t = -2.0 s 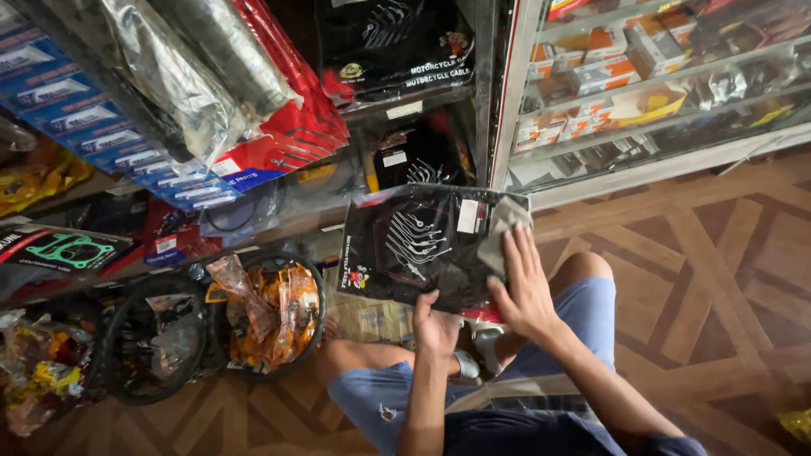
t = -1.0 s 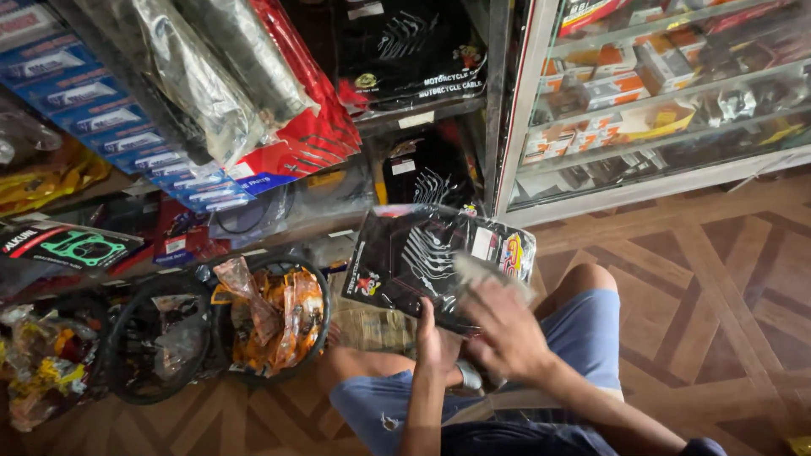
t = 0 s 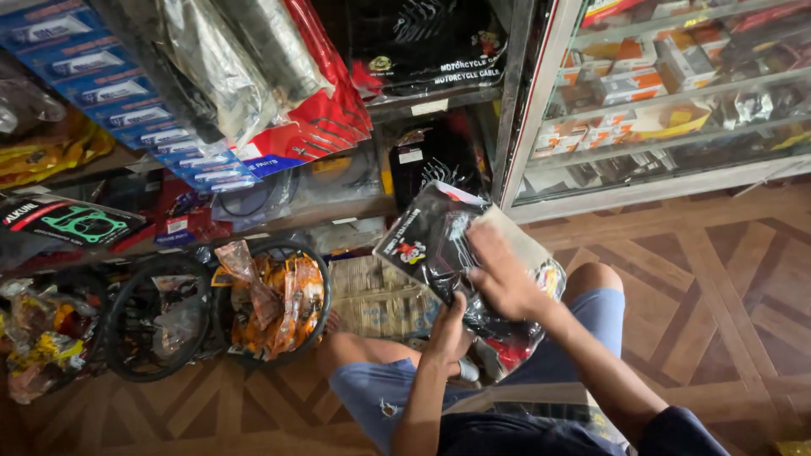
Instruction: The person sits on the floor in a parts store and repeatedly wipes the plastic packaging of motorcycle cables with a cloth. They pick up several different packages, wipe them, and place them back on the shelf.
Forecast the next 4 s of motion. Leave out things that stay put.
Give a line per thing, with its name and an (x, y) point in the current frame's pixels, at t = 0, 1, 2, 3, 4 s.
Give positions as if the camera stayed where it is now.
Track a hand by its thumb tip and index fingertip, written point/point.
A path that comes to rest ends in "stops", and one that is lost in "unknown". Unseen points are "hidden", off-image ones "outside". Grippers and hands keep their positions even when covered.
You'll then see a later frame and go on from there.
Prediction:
black motorcycle cable package: (466, 276) (469, 285) (479, 292) (467, 295) (476, 307)
gray-beige wiping cloth: (509, 243) (472, 224) (497, 216) (492, 218) (501, 238)
left hand: (458, 288)/(466, 276) (474, 322)/(473, 309) (476, 339)/(482, 333) (460, 341)/(464, 340) (457, 344)/(449, 351)
right hand: (473, 273)/(470, 231) (449, 296)/(431, 254) (484, 253)/(485, 212) (487, 275)/(481, 222) (507, 236)/(493, 228)

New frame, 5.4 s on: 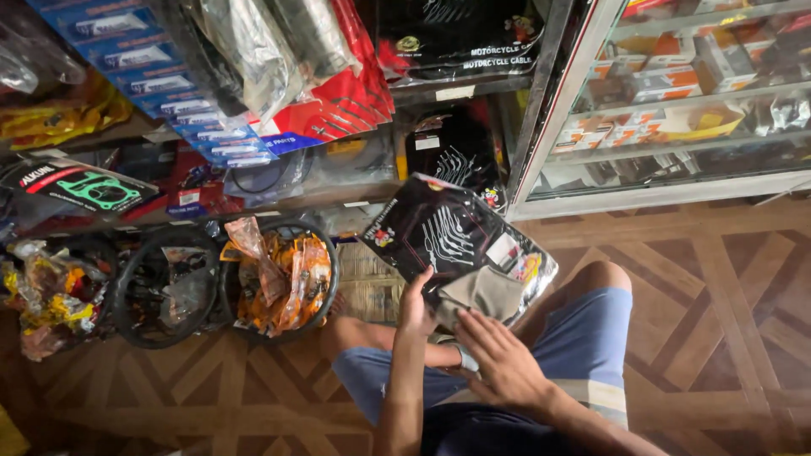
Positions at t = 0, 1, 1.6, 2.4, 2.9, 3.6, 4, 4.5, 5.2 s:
black motorcycle cable package: (456, 251) (465, 253) (469, 242) (466, 259) (444, 255) (449, 255) (458, 265) (472, 278) (467, 297)
gray-beige wiping cloth: (482, 299) hidden hidden hidden (593, 252) (512, 225) (465, 270) hidden hidden
left hand: (428, 271)/(441, 269) (469, 296)/(493, 260) (443, 302)/(440, 282) (445, 301)/(445, 281) (425, 303)/(426, 284) (458, 309)/(465, 295) (446, 300)/(463, 305) (478, 315)/(473, 298) (463, 322)/(459, 338)
right hand: (462, 373)/(455, 324) (542, 234)/(501, 236) (533, 267)/(527, 255) (555, 249)/(549, 247) (621, 243)/(616, 239) (506, 246)/(515, 209) (458, 311)/(450, 264) (464, 311)/(442, 264) (446, 246)/(441, 211)

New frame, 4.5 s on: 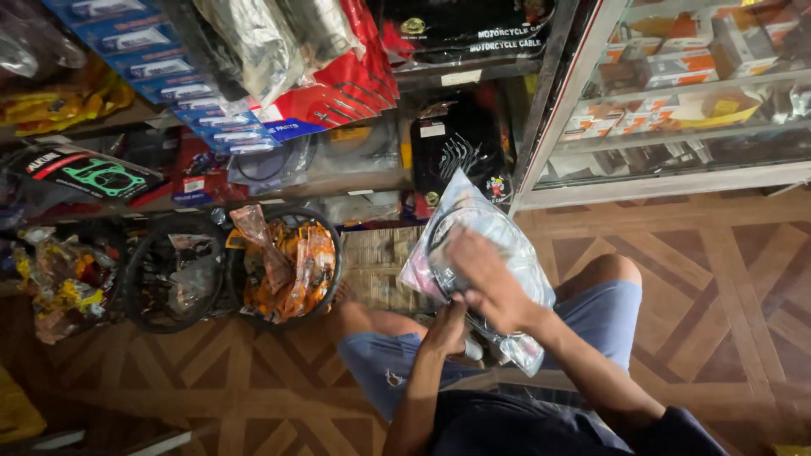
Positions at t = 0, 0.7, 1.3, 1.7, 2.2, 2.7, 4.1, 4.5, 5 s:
black motorcycle cable package: (476, 266) (470, 284) (450, 246) (478, 251) (483, 247) (461, 252) (469, 148) (463, 81) outside
left hand: (481, 303)/(477, 287) (466, 309)/(461, 324) (465, 313)/(460, 317) (476, 290)/(501, 267) (458, 318)/(406, 271) (415, 306)/(406, 296) (448, 246)/(439, 221) (432, 169)/(432, 146) outside
right hand: (467, 296)/(447, 248) (451, 231)/(447, 197) (469, 305)/(467, 259) (549, 252)/(536, 246) (549, 267)/(536, 261) (543, 260)/(530, 256) (539, 211)/(530, 197) (533, 126)/(522, 111) outside

